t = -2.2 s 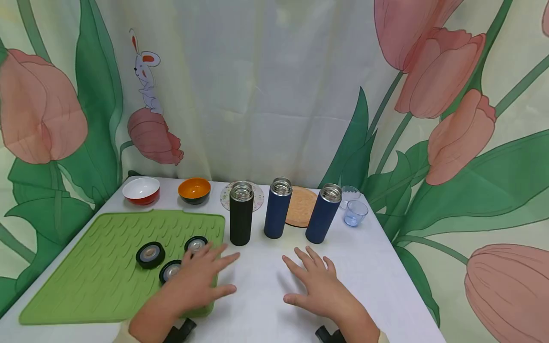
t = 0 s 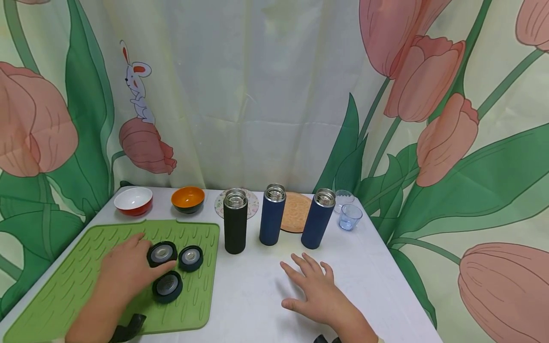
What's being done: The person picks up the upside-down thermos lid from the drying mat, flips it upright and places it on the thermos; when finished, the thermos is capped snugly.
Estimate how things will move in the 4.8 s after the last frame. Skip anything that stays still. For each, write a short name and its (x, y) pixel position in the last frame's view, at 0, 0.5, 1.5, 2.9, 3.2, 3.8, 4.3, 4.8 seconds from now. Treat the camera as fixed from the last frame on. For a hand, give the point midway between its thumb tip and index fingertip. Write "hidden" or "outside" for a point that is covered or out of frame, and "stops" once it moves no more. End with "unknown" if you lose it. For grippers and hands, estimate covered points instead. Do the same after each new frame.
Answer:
black thermos lid with silver top: (162, 254) (199, 262) (238, 271) (250, 267) (253, 272) (254, 271) (257, 264) (256, 266)
left hand: (164, 256) (204, 267) (242, 274) (253, 271) (256, 275) (258, 274) (252, 263) (257, 266)
right hand: (283, 284) (281, 283) (274, 279) (262, 273) (259, 274) (258, 273) (264, 269) (262, 269)

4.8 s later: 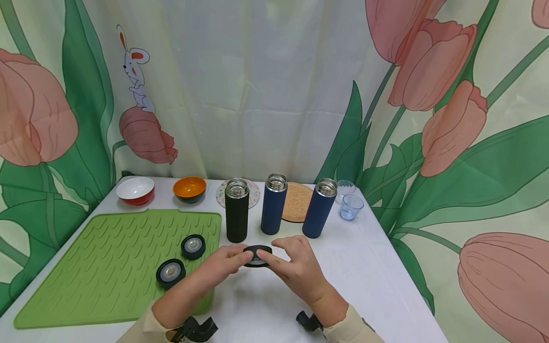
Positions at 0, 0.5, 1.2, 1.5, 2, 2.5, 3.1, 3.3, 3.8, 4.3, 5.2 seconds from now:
black thermos lid with silver top: (257, 255) (253, 246) (258, 253) (255, 253) (230, 231) (223, 219) (231, 180) (234, 181) stops
left hand: (258, 255) (255, 252) (259, 257) (256, 256) (231, 235) (225, 222) (232, 183) (235, 183) (235, 186) (235, 185) (236, 181)
right hand: (263, 258) (270, 255) (263, 256) (264, 253) (253, 220) (240, 203) stops

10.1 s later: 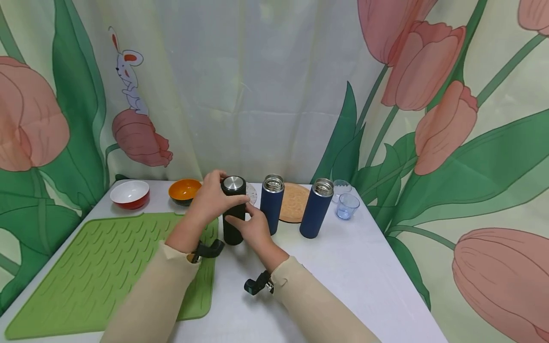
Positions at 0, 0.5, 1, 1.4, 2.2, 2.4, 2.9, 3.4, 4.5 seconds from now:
navy blue thermos lid: hidden (195, 252) (195, 252) (195, 252) (195, 252) (194, 249) (193, 248) (198, 245) (220, 239)
left hand: (239, 186) (241, 188) (240, 188) (240, 187) (203, 234) (198, 243) (192, 254) (196, 250) (221, 242)

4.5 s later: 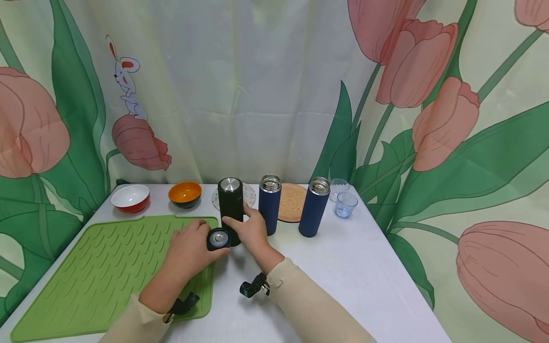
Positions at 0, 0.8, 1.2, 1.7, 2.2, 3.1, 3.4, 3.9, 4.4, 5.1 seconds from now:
navy blue thermos lid: (218, 239) (236, 245) (243, 251) (247, 246) (243, 249) (245, 245) (246, 247) (251, 238) (274, 202) (270, 180)
left hand: (220, 242) (240, 247) (249, 258) (246, 244) (247, 246) (252, 248) (252, 250) (256, 241) (279, 202) (273, 179)
right hand: (234, 209) (246, 233) (245, 253) (250, 249) (247, 252) (249, 246) (257, 235) (280, 205) (272, 203) (271, 202)

